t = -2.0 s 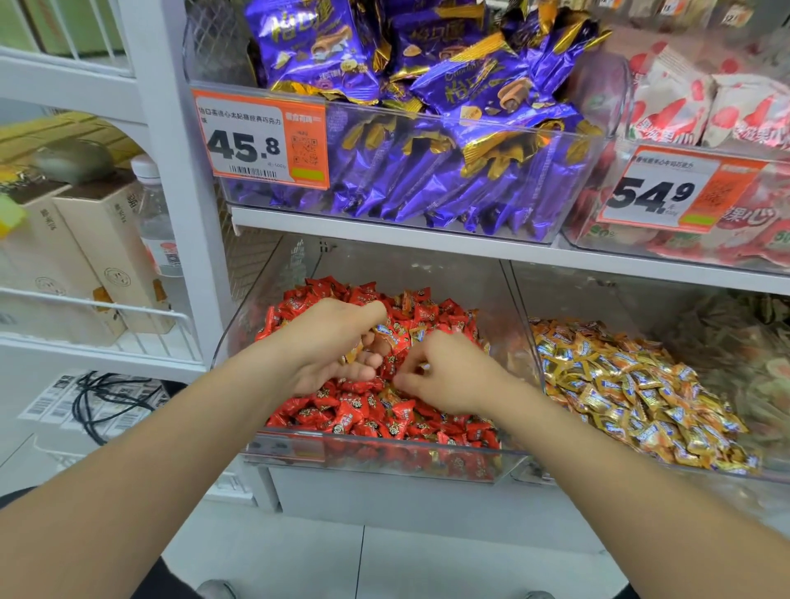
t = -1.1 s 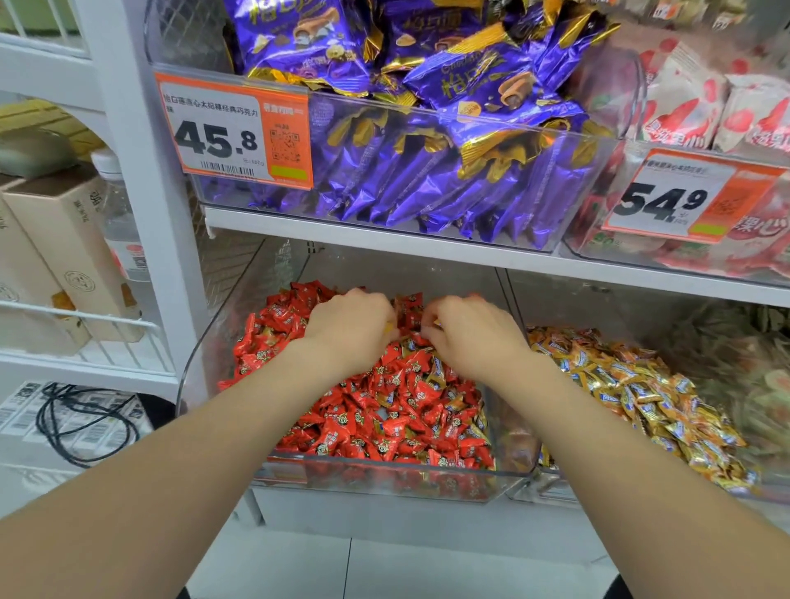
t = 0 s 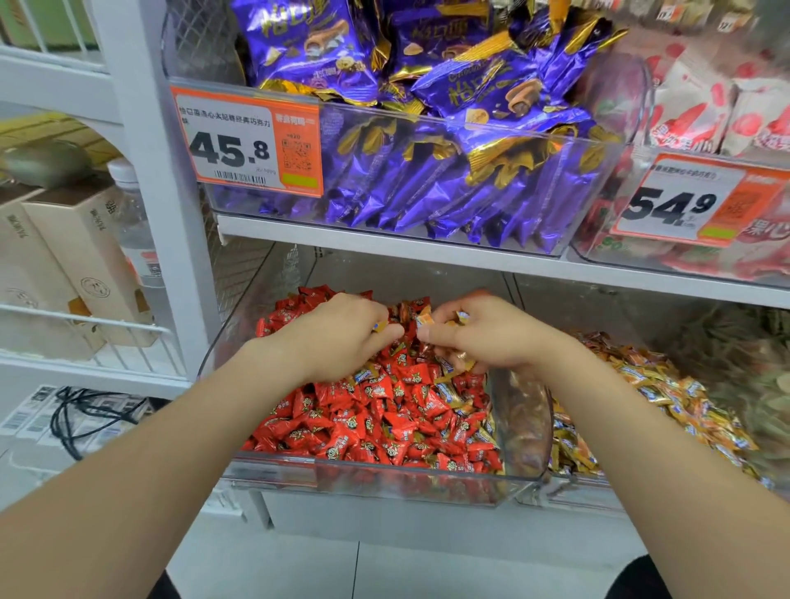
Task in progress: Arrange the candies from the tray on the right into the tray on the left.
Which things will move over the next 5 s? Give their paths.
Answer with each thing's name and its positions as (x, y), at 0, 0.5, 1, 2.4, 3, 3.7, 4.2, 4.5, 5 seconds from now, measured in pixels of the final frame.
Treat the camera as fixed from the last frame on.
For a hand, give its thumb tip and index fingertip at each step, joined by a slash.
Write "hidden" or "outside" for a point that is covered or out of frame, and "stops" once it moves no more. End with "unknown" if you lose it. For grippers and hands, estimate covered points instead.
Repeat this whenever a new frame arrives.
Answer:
bunch of gold-wrapped candies: (380, 326) (437, 325) (593, 359) hidden hidden hidden hidden hidden hidden
bunch of gold-wrapped candies: (454, 340) (531, 330) (626, 386) hidden hidden hidden hidden hidden hidden
left hand: (403, 327)/(366, 345) (477, 322)/(456, 354) (647, 389)/(634, 386) (464, 366)/(472, 367) (380, 402)/(384, 362) (382, 326)/(376, 335) (390, 364)/(394, 355) (404, 340)/(384, 352) (369, 361)/(374, 381)
right hand: (417, 331)/(435, 344) (490, 316)/(500, 342) (610, 404)/(599, 364) (541, 360)/(523, 352) (447, 401)/(458, 363) (426, 394)/(450, 381) (455, 336)/(439, 345) (480, 420)/(467, 394) (457, 352)/(455, 365)

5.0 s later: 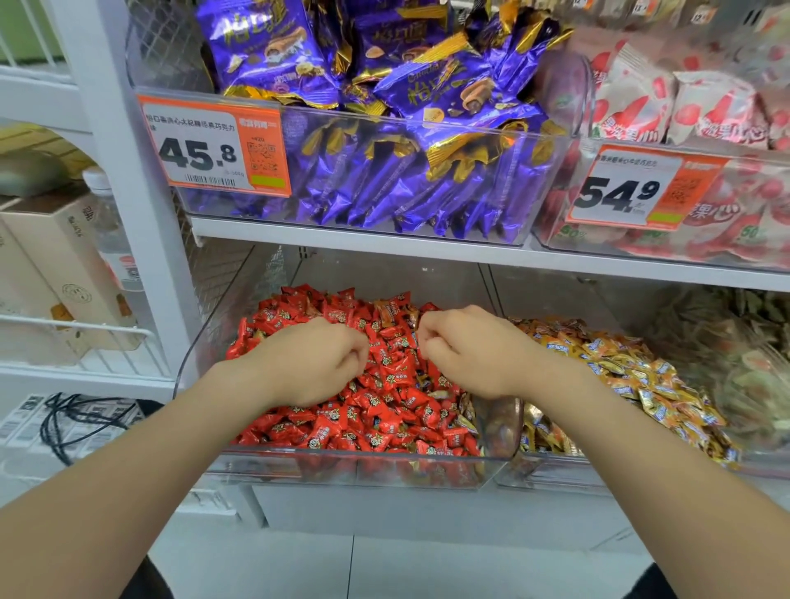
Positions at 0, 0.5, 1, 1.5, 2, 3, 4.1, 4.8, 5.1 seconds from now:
red-wrapped candy: hidden hidden hidden hidden hidden hidden hidden (405, 395) (407, 359)
left hand: (349, 354)/(354, 374) (360, 379)/(352, 375) (382, 385)/(396, 387) (385, 434)/(391, 418) (404, 443)/(408, 429) (372, 365)/(354, 348) (391, 442)/(395, 410) (382, 366)/(363, 390) (383, 347)/(352, 382)
right hand: (432, 342)/(431, 355) (479, 432)/(454, 392) (463, 418)/(455, 399) (427, 384)/(448, 386) (459, 398)/(456, 395) (401, 449)/(401, 427) (413, 447)/(429, 426) (397, 414)/(424, 408) (383, 376)/(402, 383)

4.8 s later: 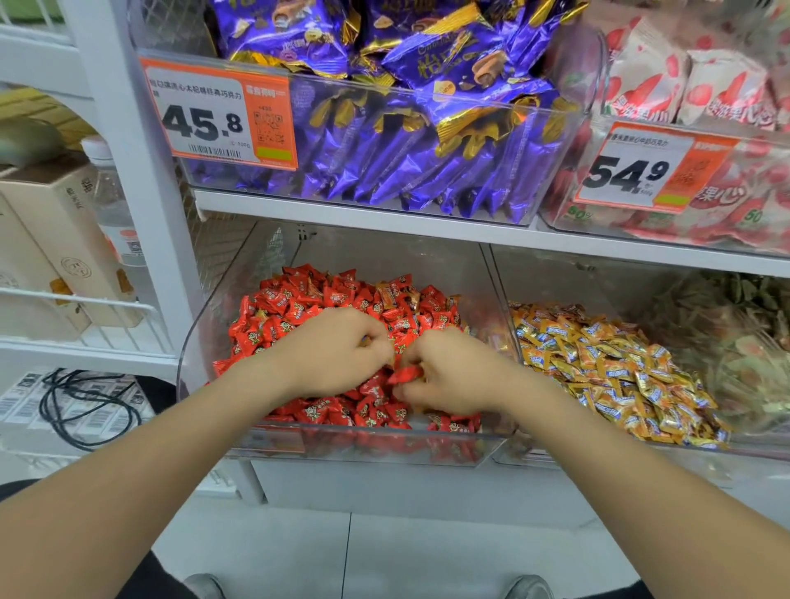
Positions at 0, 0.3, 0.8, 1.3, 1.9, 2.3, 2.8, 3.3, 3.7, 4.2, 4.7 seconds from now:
bunch of gold-wrapped candies: hidden (407, 377) (432, 350) (445, 324) (605, 317) hidden hidden hidden hidden hidden hidden
bunch of gold-wrapped candies: hidden hidden hidden (369, 356) (542, 352) hidden hidden hidden hidden hidden hidden
red-wrapped candy: (406, 374) (411, 339) (420, 309) hidden hidden hidden hidden hidden hidden hidden hidden
left hand: (385, 345)/(366, 368) (386, 326)/(355, 360) (408, 346)/(390, 366) (410, 385)/(367, 361) (603, 350)/(566, 377) (613, 343)/(617, 322) (330, 325)/(351, 325) (329, 342)/(340, 324) (351, 366)/(349, 322) (328, 353)/(343, 326) (305, 335)/(326, 326)
right hand: (399, 392)/(425, 388) (387, 355)/(405, 362) (408, 336)/(394, 330) (418, 320)/(441, 331) (581, 317)/(576, 313) (633, 324)/(602, 318) (452, 341)/(430, 334) (388, 318)/(366, 280) (408, 296)/(384, 294) (394, 346)/(393, 360) (346, 356)/(356, 340)

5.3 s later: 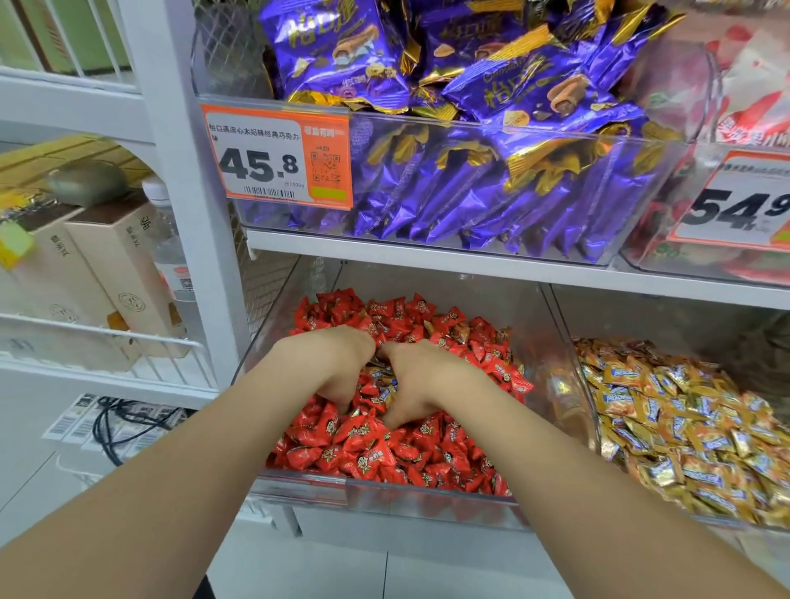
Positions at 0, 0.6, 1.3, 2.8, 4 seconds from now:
handful of gold and red candies: (377, 385) (401, 370) (455, 403) (433, 378) (426, 409)
left hand: (346, 417)/(360, 358) (378, 414)/(391, 360) (423, 431)/(448, 379) (409, 354)/(427, 362) (410, 418)/(395, 403)
right hand: (386, 428)/(386, 357) (400, 424)/(405, 361) (461, 410)/(448, 387) (455, 370)/(441, 376) (438, 419)/(443, 403)

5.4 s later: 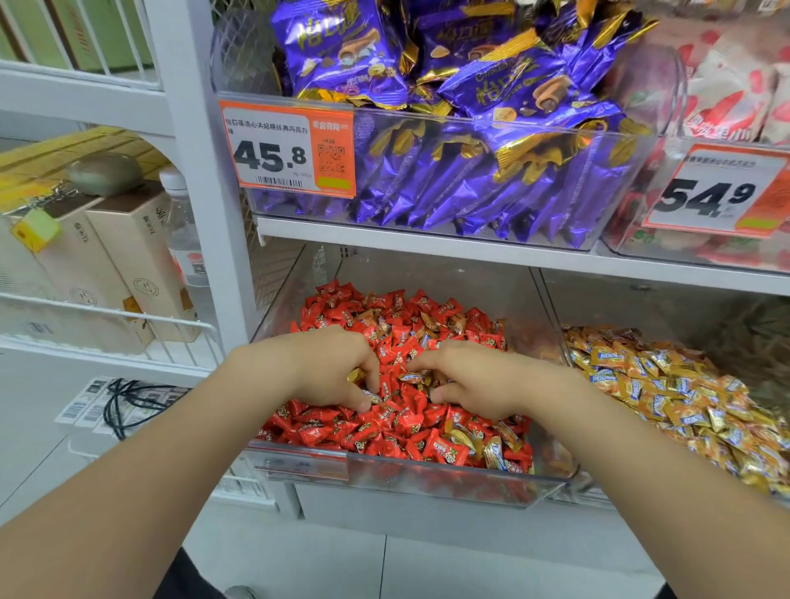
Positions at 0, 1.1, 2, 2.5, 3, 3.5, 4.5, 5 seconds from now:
handful of gold and red candies: (390, 383) (476, 370) (466, 350) (474, 342) (656, 377) hidden hidden hidden
gold-wrapped candy: hidden hidden hidden hidden hidden hidden (438, 378) (457, 373)
gold-wrapped candy: hidden hidden hidden hidden hidden hidden (497, 420) (525, 332)
left hand: (372, 406)/(379, 392) (485, 432)/(479, 427) (476, 350)/(457, 358) (467, 321)/(461, 327) (705, 399)/(674, 394) (690, 417)/(688, 399) (422, 387)/(432, 368) (441, 372)/(468, 359)
right hand: (430, 394)/(407, 364) (502, 334)/(496, 344) (499, 353)/(509, 382) (512, 342)/(517, 378) (677, 361)/(663, 373) (735, 374)/(707, 369) (503, 431)/(485, 408) (535, 323)/(512, 339)

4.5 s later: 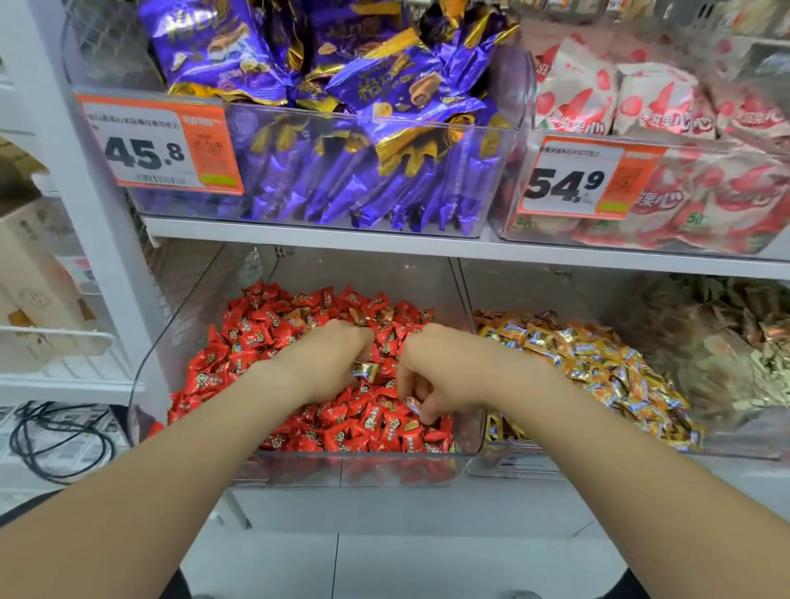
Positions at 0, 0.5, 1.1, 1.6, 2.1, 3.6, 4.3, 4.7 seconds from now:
gold-wrapped candy: (364, 371) (375, 363) hidden hidden hidden hidden hidden (564, 357)
gold-wrapped candy: (415, 405) (431, 318) hidden hidden (411, 342) hidden hidden hidden
left hand: (350, 381)/(357, 361) (360, 363)/(385, 349) (390, 379)/(385, 394) (371, 358)/(361, 372) (351, 364)/(372, 382) (350, 403)/(357, 401) (481, 344)/(453, 376) (579, 369)/(593, 349)
right hand: (420, 415)/(403, 395) (440, 309)/(418, 326) (415, 408)/(395, 408) (402, 439)/(405, 412) (395, 355)/(397, 351) (498, 326)/(472, 345) (529, 324)/(498, 328) (612, 330)/(576, 322)

